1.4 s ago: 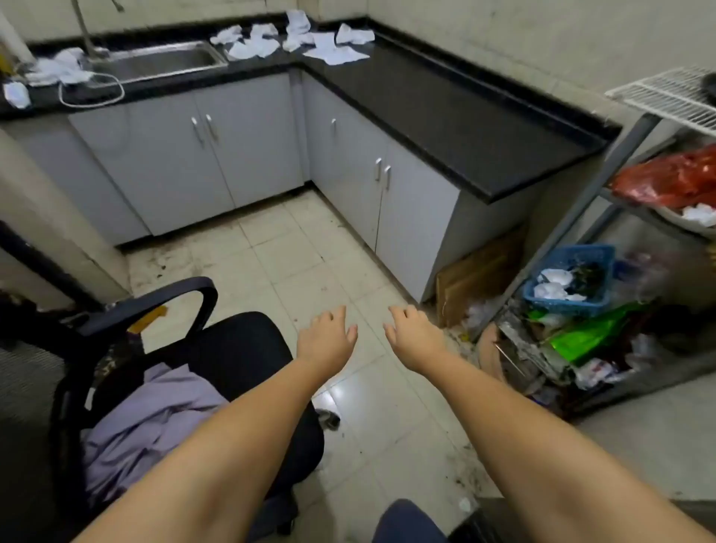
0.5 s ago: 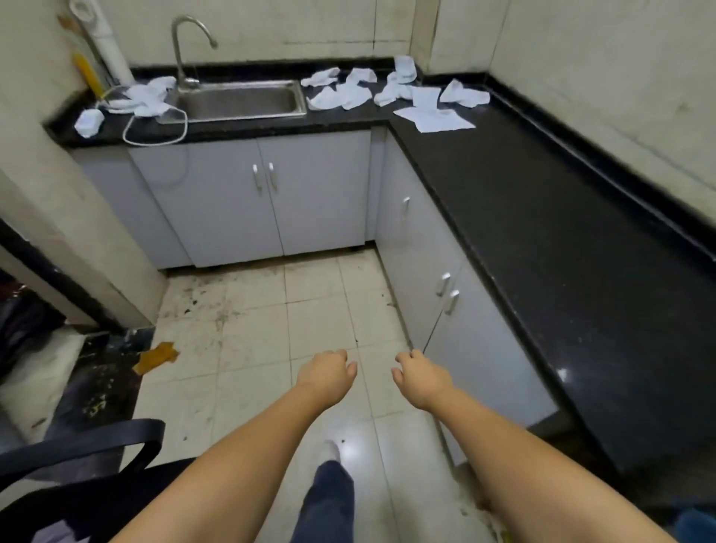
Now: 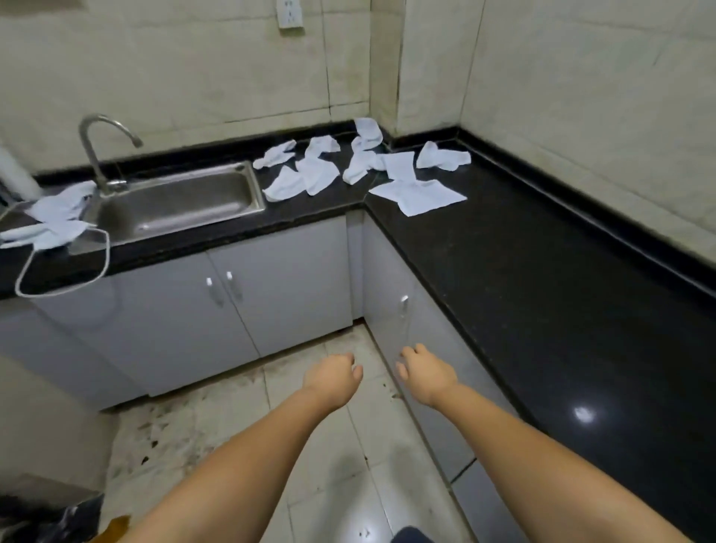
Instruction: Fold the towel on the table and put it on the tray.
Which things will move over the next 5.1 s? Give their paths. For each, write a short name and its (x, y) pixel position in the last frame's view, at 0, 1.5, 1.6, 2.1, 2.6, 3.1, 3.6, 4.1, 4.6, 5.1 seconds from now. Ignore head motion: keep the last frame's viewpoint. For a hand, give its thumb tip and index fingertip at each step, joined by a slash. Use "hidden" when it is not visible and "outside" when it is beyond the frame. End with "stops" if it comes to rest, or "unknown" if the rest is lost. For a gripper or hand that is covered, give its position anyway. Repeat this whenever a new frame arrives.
small white towel: (418, 197) (436, 170) (454, 154) (454, 202) (446, 243) (440, 241) (449, 202) (437, 202) (439, 218) (437, 225)
left hand: (357, 364)/(348, 369) (415, 154)/(417, 154) (434, 130)/(435, 133) (428, 176)/(431, 180) (430, 214)/(423, 217) (421, 222)/(413, 221) (432, 184)/(426, 186) (418, 211)/(420, 214) (430, 202)/(424, 205) (428, 211)/(419, 211)
right hand: (398, 360)/(403, 353) (467, 163)/(468, 160) (495, 138)/(497, 136) (492, 203)/(488, 205) (492, 246)/(488, 251) (439, 218)/(446, 213) (455, 175)/(453, 173) (447, 221)/(445, 214) (458, 208)/(457, 205) (454, 220)/(464, 225)

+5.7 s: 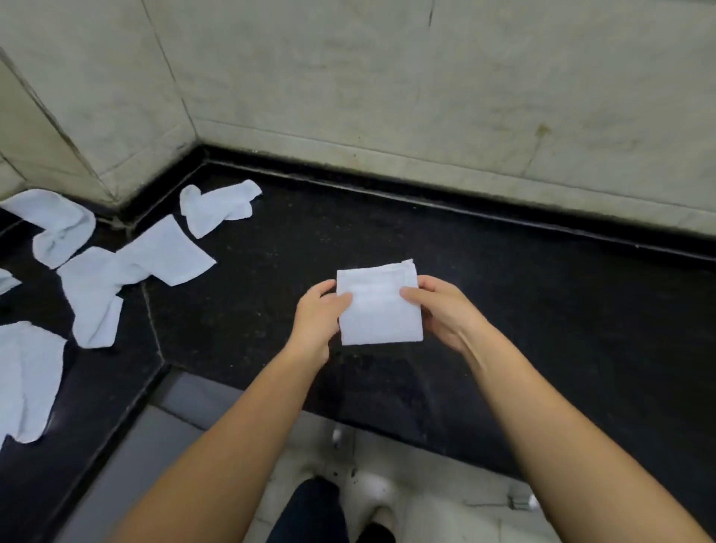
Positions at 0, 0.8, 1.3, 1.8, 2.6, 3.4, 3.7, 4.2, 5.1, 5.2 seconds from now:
small white towel: (379, 303) outside outside outside outside hidden hidden hidden hidden hidden
left hand: (348, 293)/(342, 278) outside outside outside outside outside (600, 498)/(586, 500) (297, 400)/(293, 403) (188, 274)/(190, 271) (183, 272)/(186, 272)
right hand: (402, 293)/(396, 288) outside outside outside outside outside (641, 448)/(608, 433) (358, 348)/(349, 348) (212, 263)/(213, 265) (208, 262)/(210, 263)

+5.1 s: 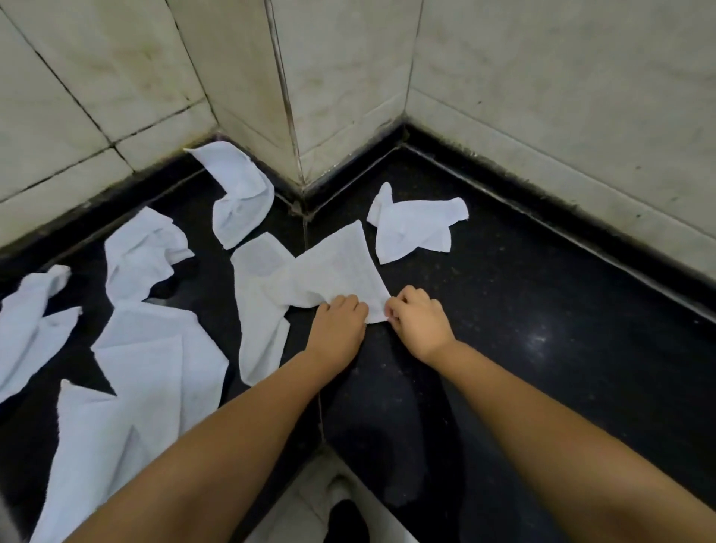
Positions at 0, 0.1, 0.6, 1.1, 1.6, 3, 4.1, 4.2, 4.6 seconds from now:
small white towel: (338, 271) (337, 272) (438, 289) (514, 411) (486, 433) (525, 404) (439, 404) (436, 405) (484, 431)
left hand: (363, 316)/(362, 308) (359, 313)/(358, 309) (355, 265)/(361, 285) (418, 389)/(427, 387) (405, 400)/(393, 419) (471, 385)/(465, 385) (406, 374)/(381, 371) (410, 385)/(378, 378) (436, 408)/(426, 393)
right hand: (392, 312)/(390, 309) (391, 312)/(390, 309) (506, 221)/(489, 219) (601, 387)/(587, 387) (551, 389)/(542, 390) (539, 359)/(533, 361) (454, 378)/(472, 365) (452, 385)/(471, 369) (496, 413)/(492, 403)

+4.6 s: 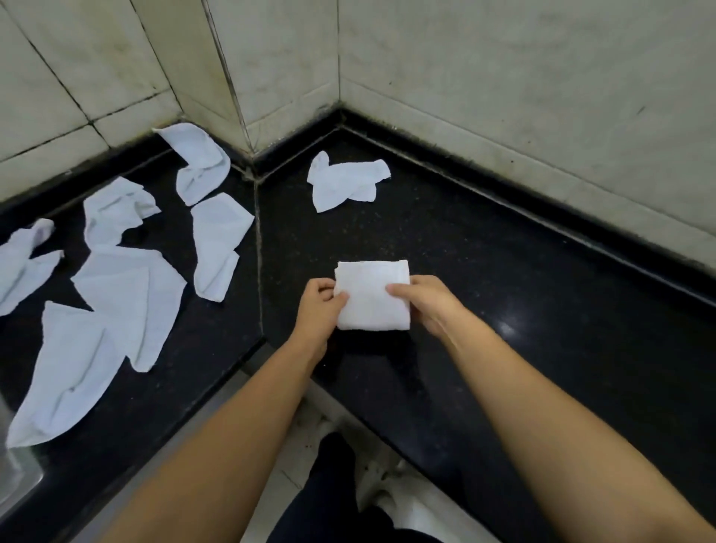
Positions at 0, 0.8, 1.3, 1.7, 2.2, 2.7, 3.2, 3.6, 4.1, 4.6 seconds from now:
small white towel: (373, 296) outside hidden hidden hidden hidden hidden hidden hidden hidden
left hand: (344, 293)/(337, 283) outside unknown
right hand: (387, 290)/(389, 289) outside unknown

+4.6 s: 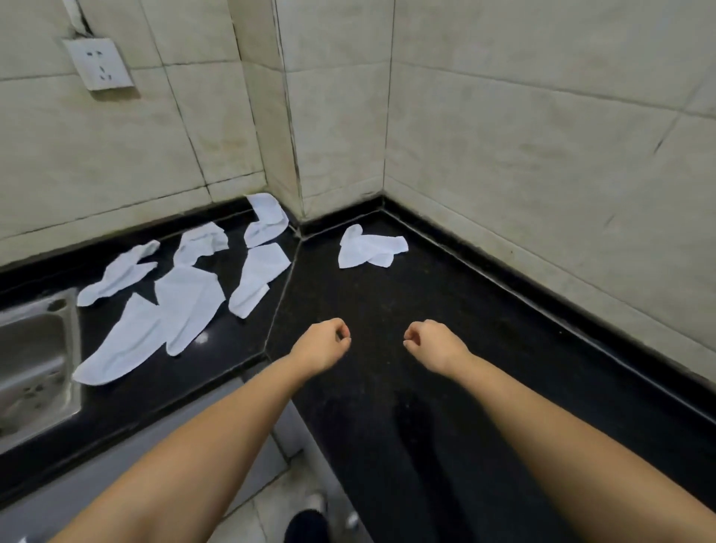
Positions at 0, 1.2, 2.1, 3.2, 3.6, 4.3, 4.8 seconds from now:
small white towel: (370, 247) (364, 271) (364, 298) (387, 369) (380, 370) (367, 273) (359, 353)
left hand: (348, 337)/(348, 342) (325, 263)/(329, 264) (331, 234)/(334, 239) (353, 332)/(352, 335) (342, 358)/(328, 345) (345, 256)/(348, 258) (338, 372)/(346, 369)
right hand: (405, 338)/(405, 338) (414, 271)/(410, 270) (422, 268)/(416, 274) (444, 358)/(440, 362) (368, 339)/(372, 327) (392, 251)/(384, 248) (380, 386)/(380, 385)

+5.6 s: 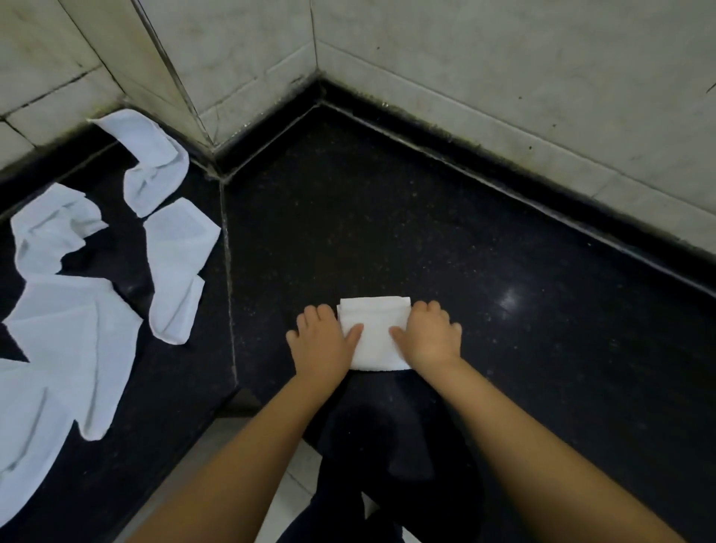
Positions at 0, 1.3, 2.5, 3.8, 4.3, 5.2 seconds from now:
left hand: (354, 318)/(328, 311) outside unknown
right hand: (396, 320)/(416, 308) outside unknown

